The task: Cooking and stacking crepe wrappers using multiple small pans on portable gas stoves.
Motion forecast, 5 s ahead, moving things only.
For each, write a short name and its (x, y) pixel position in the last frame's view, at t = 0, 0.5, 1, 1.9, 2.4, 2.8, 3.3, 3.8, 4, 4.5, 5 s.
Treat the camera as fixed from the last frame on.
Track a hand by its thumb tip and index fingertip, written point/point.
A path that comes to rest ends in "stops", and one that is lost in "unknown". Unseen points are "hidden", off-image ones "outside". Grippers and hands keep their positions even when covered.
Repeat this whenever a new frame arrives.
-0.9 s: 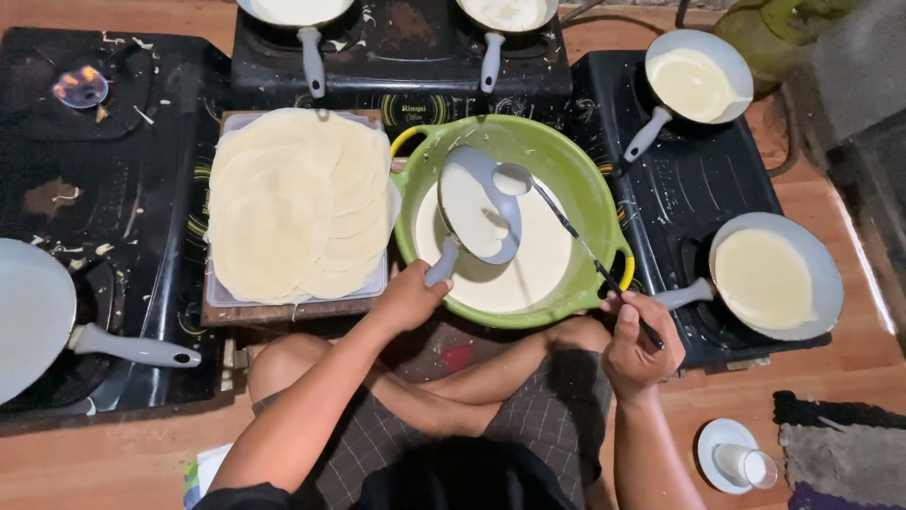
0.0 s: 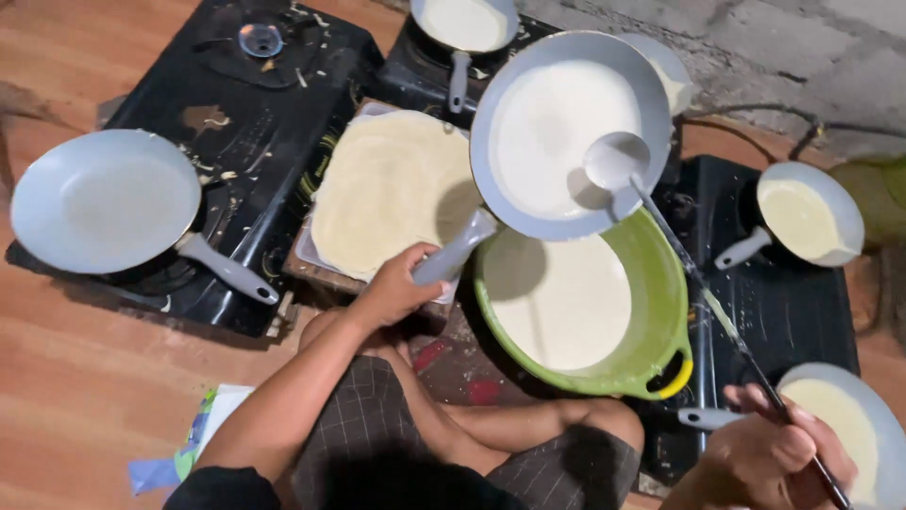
small grey-blue frying pan: (569, 139) (277, 13) (247, 18) stops
small grey-blue frying pan: (109, 203) (109, 203) (109, 203) (336, 136) (595, 315) (587, 272) (573, 280) (704, 241) (541, 135) (140, 197) (122, 201)
metal ladle with black handle: (701, 286) (633, 307) (590, 320) (638, 356) (699, 358) (688, 341) (703, 344) (817, 361) (717, 357) (585, 353) (588, 383)
left hand: (447, 286)/(445, 261) (305, 97)/(294, 96) (290, 96)/(257, 96) (373, 294)/(359, 282) (506, 390)/(514, 368) (519, 344)/(516, 321) (520, 356)/(517, 345) (566, 350)/(568, 323) (475, 293)/(469, 267) (206, 308)/(197, 318) (193, 317)/(153, 311)

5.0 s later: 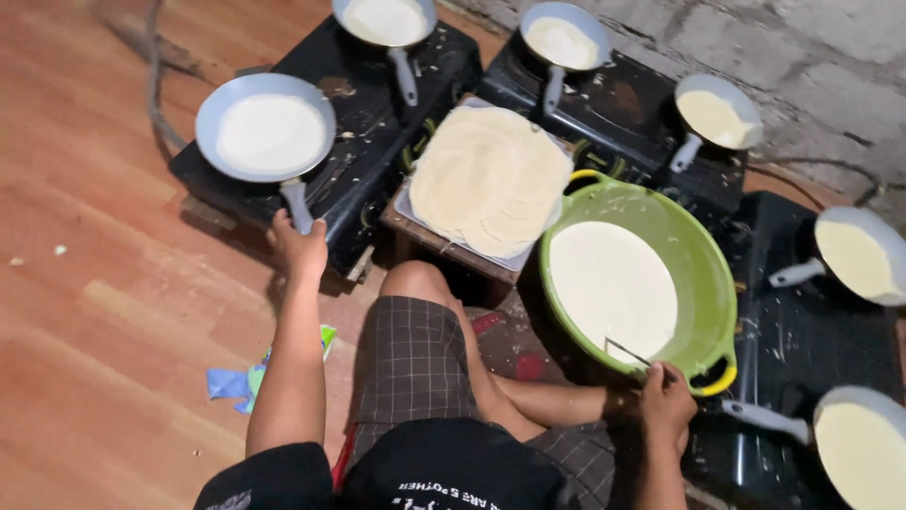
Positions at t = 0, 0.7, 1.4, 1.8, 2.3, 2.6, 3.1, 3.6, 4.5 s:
metal ladle with black handle: (637, 358) (632, 363) (625, 336) (626, 269) (601, 327) (657, 343) (651, 282) (601, 310) (599, 266)
left hand: (318, 222)/(286, 212) (479, 318)/(470, 307) (498, 306)/(480, 299) (506, 291)/(493, 291) (501, 299)/(480, 296) (498, 302)/(480, 298) (505, 298)/(485, 299) stops
right hand: (660, 369)/(659, 364) (618, 390)/(622, 391) (637, 341)/(631, 333) (629, 270)/(622, 274) (603, 326)/(600, 333) (665, 336)/(658, 342) (668, 278)/(656, 284) (611, 306)/(603, 315) (603, 273)/(597, 274)

